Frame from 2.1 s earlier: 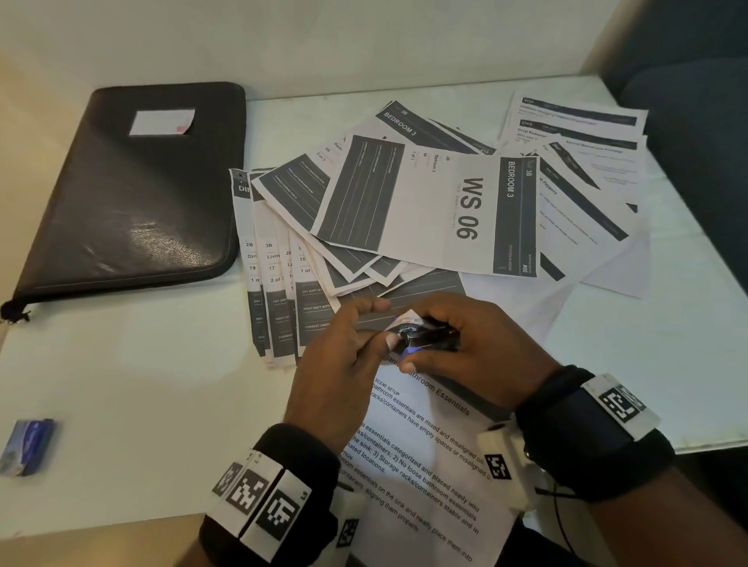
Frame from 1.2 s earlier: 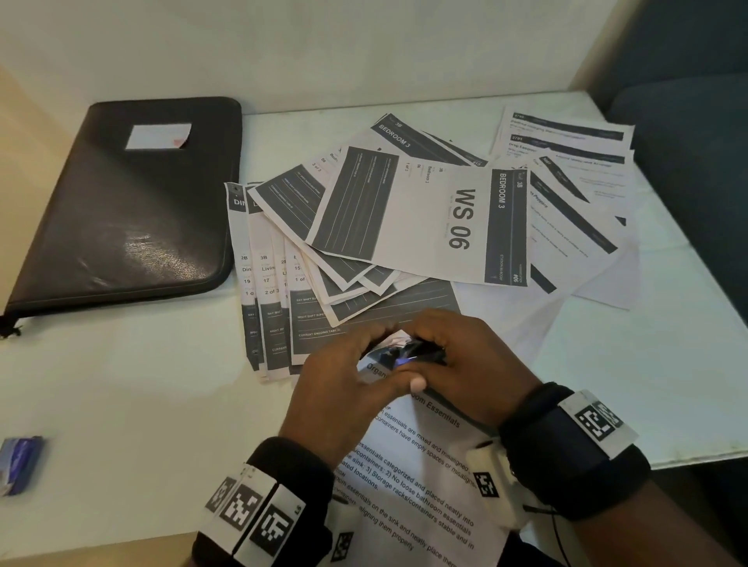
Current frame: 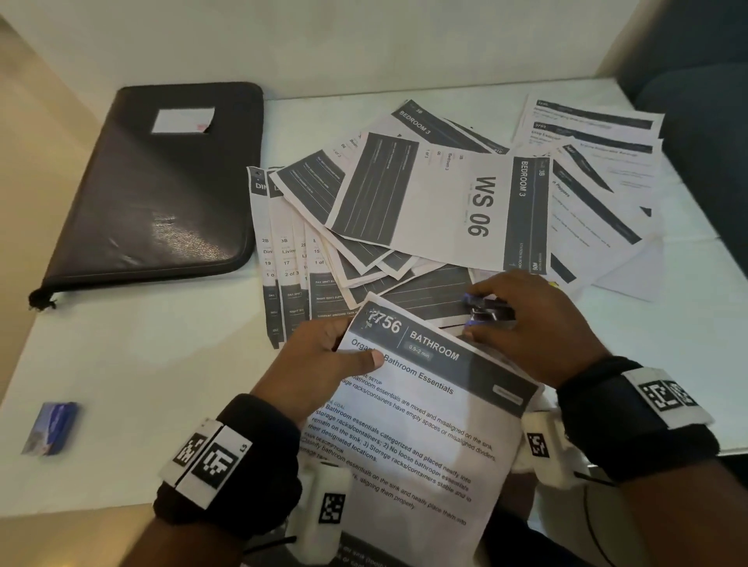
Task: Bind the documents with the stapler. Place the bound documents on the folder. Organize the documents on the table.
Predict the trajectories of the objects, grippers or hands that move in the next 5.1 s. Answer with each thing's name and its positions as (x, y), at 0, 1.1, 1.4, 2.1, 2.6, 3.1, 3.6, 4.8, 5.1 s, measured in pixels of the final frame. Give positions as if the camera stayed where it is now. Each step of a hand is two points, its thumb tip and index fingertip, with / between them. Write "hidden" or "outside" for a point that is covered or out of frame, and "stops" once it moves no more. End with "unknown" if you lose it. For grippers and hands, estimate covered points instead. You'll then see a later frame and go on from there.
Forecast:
blue and silver stapler: (489, 310) (499, 320) (499, 320) (499, 320) (499, 320) (483, 321) (292, 335) (169, 355) (136, 360)
Bathroom document packet: (415, 438) (290, 319) (215, 210) (175, 182) stops
left hand: (378, 357)/(392, 338) (126, 282)/(144, 270) (96, 287)/(121, 274) (128, 287)/(135, 284) (393, 328)/(397, 323) (418, 340)/(420, 339) (311, 334)/(310, 325) (212, 309)/(183, 296) (383, 321)/(373, 286)
right hand: (463, 328)/(468, 297) (350, 392)/(374, 331) (284, 252)/(263, 252) (233, 233)/(246, 219) (571, 336)/(564, 324) (503, 328)/(511, 330) (320, 391)/(316, 356) (433, 314)/(430, 315) (521, 261)/(529, 254)

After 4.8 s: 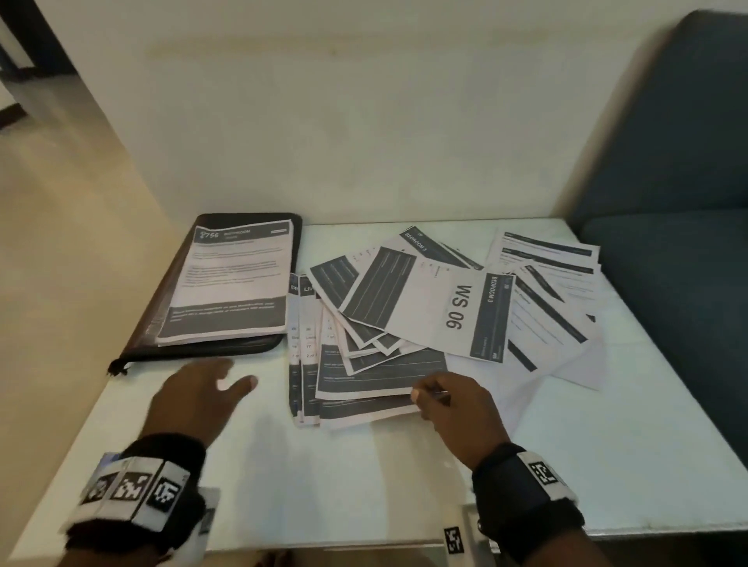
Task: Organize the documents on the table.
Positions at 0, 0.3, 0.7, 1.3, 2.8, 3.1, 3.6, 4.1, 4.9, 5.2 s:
blue and silver stapler: (215, 413) (190, 417) stops
WS 06 Bedroom sheet: (430, 304) (430, 304) (428, 300) (483, 328) (440, 404) (494, 395) (509, 384) (591, 351) (426, 400) (415, 397)
WS 08 Bedroom sheet: (354, 267) (354, 267) (354, 267) (354, 267) (354, 267) (392, 283) (383, 289) (400, 364) (344, 362) (339, 359)
left hand: (253, 378)/(231, 368) (379, 392)/(372, 366) (389, 398)/(387, 372) (426, 350)/(422, 331) (366, 405)/(367, 405) (380, 349)/(372, 321) (362, 337)/(368, 327) (435, 443)/(443, 412) (356, 404)/(340, 378) (352, 418)/(330, 380)
right hand: (417, 390)/(415, 390) (484, 352)/(491, 347) (487, 346)/(487, 349) (556, 360)/(559, 365) (505, 420)/(507, 425) (559, 398)/(559, 398) (570, 391)/(569, 386) (638, 390)/(640, 387) (481, 395)/(491, 385) (467, 389)/(476, 385)

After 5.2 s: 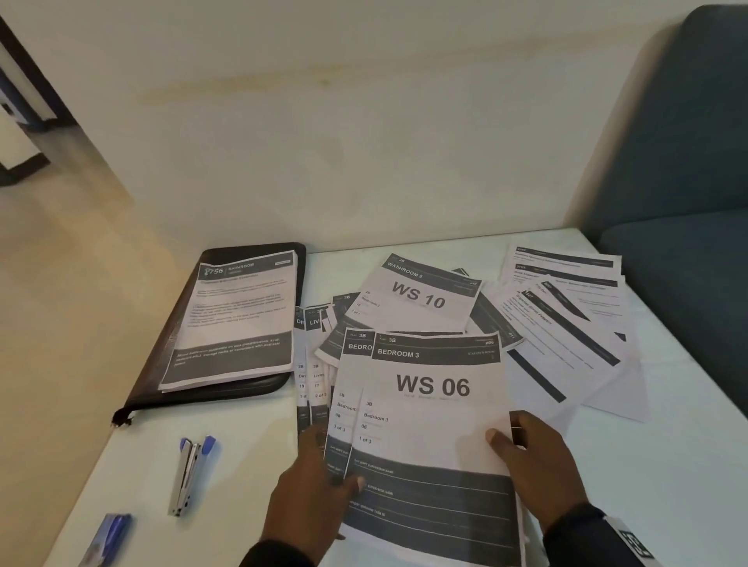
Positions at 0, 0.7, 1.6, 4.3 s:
WS 06 Bedroom sheet: (432, 438) (506, 391) (533, 381) (455, 432)
WS 08 Bedroom sheet: (347, 400) (444, 296) hidden hidden
WS 10 Bedroom sheet: (403, 310) (403, 310) (411, 340) hidden
left hand: (364, 467)/(339, 425) (378, 410)/(385, 414) (344, 371)/(345, 371) (428, 488)/(379, 456)
right hand: (489, 427)/(499, 423) (565, 413)/(565, 414) (593, 413)/(600, 416) (490, 456)/(506, 408)

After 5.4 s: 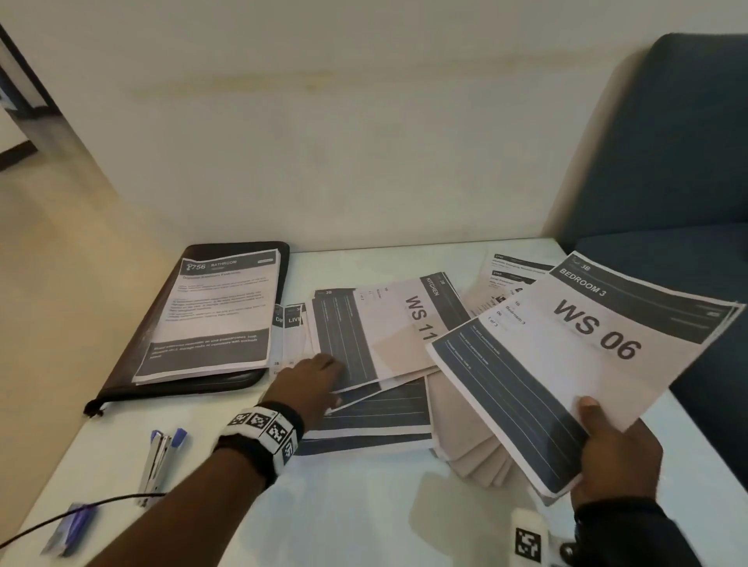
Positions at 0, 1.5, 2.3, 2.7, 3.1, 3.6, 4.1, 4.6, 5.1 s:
WS 06 Bedroom sheet: (575, 368) (555, 374) (401, 426) (431, 426) (441, 407) (535, 362) (546, 361) (569, 377) (504, 398)
WS 11 Kitchen sheet: (392, 331) (402, 447) (306, 339) hidden hidden hidden hidden hidden hidden
WS 12 Kitchen sheet: hidden (384, 311) (384, 311) (384, 311) (384, 311) (378, 335) (379, 333) (377, 437) (378, 464)
left hand: (339, 395)/(345, 362) (374, 438)/(341, 387) (349, 446)/(347, 419) (352, 434)/(360, 419) (368, 433)/(372, 425) (343, 398)/(348, 374) (336, 376)/(335, 374) (419, 542)/(408, 531) (359, 429)/(337, 379)
right hand: (586, 392)/(602, 387) (578, 397)/(587, 392) (443, 423)/(448, 419) (478, 409)/(492, 398) (472, 422)/(482, 399) (556, 385)/(568, 373) (560, 386)/(578, 375) (592, 401)/(604, 398) (541, 412)/(546, 400)

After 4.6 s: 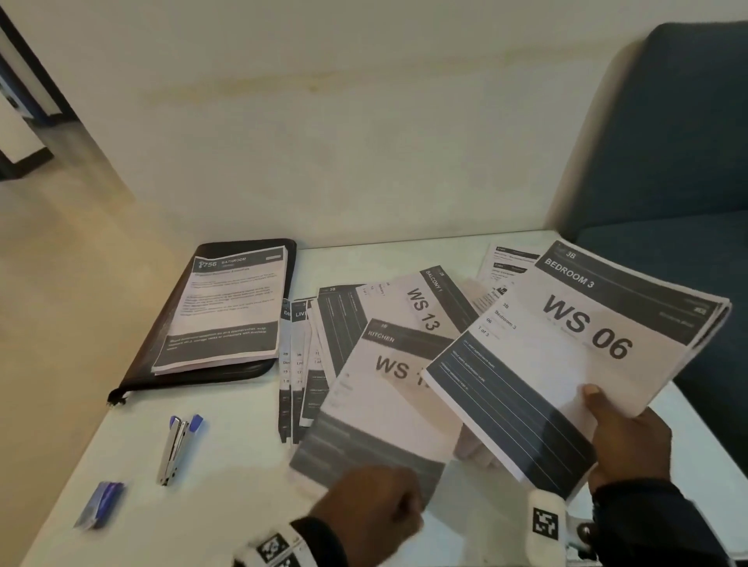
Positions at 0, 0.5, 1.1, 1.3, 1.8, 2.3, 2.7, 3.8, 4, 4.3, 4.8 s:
WS 06 Bedroom sheet: (567, 362) (504, 384) (434, 415) (450, 391) (467, 384) hidden hidden hidden hidden (570, 355) (565, 357)
WS 12 Kitchen sheet: (380, 415) (383, 444) (367, 331) (392, 286) hidden hidden hidden hidden hidden hidden hidden
WS 13 Balcony sheet: (392, 307) (392, 307) (392, 307) (392, 307) (392, 307) hidden hidden hidden hidden (397, 434) (392, 432)
left hand: (421, 515)/(412, 506) (365, 414)/(344, 368) (385, 385)/(384, 378) (399, 388)/(401, 363) (408, 358)/(410, 336) unknown
right hand: (588, 384)/(600, 382) (539, 396)/(545, 386) (475, 412)/(478, 401) (488, 397)/(498, 375) (534, 377)/(533, 362) unknown

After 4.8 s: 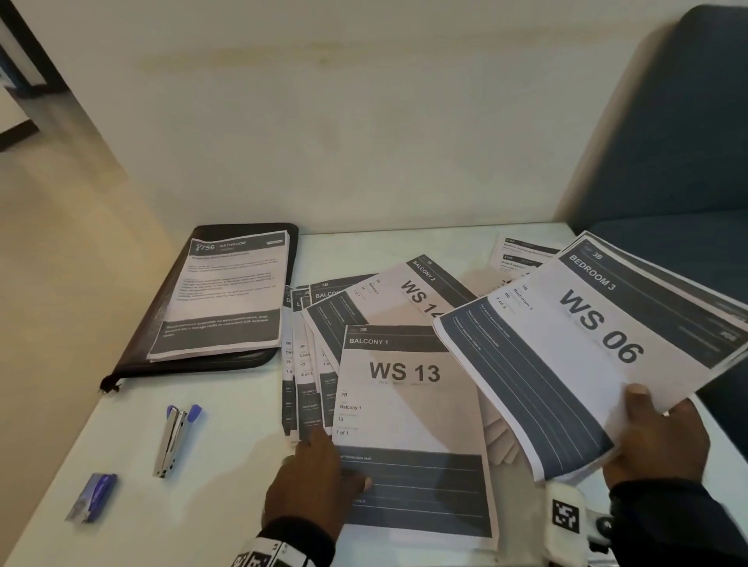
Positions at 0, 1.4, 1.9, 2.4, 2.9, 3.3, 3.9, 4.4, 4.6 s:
WS 06 Bedroom sheet: (584, 353) (419, 386) (409, 437) (431, 385) (390, 401) (392, 407) (406, 380) (396, 372) (393, 382)
left hand: (375, 475)/(339, 444) (340, 422)/(343, 390) (333, 428)/(342, 393) (351, 407)/(336, 364) (325, 396)/(316, 354) (338, 425)/(329, 375) (350, 412)/(344, 379) (341, 396)/(343, 389) (329, 388)/(338, 379)
right hand: (640, 383)/(641, 371) (466, 380)/(476, 346) (475, 395)/(479, 372) (506, 359)/(505, 340) (453, 389)/(475, 349) (438, 428)/(449, 376) (457, 400)/(455, 382) (458, 393)/(451, 399) (464, 387)/(461, 398)

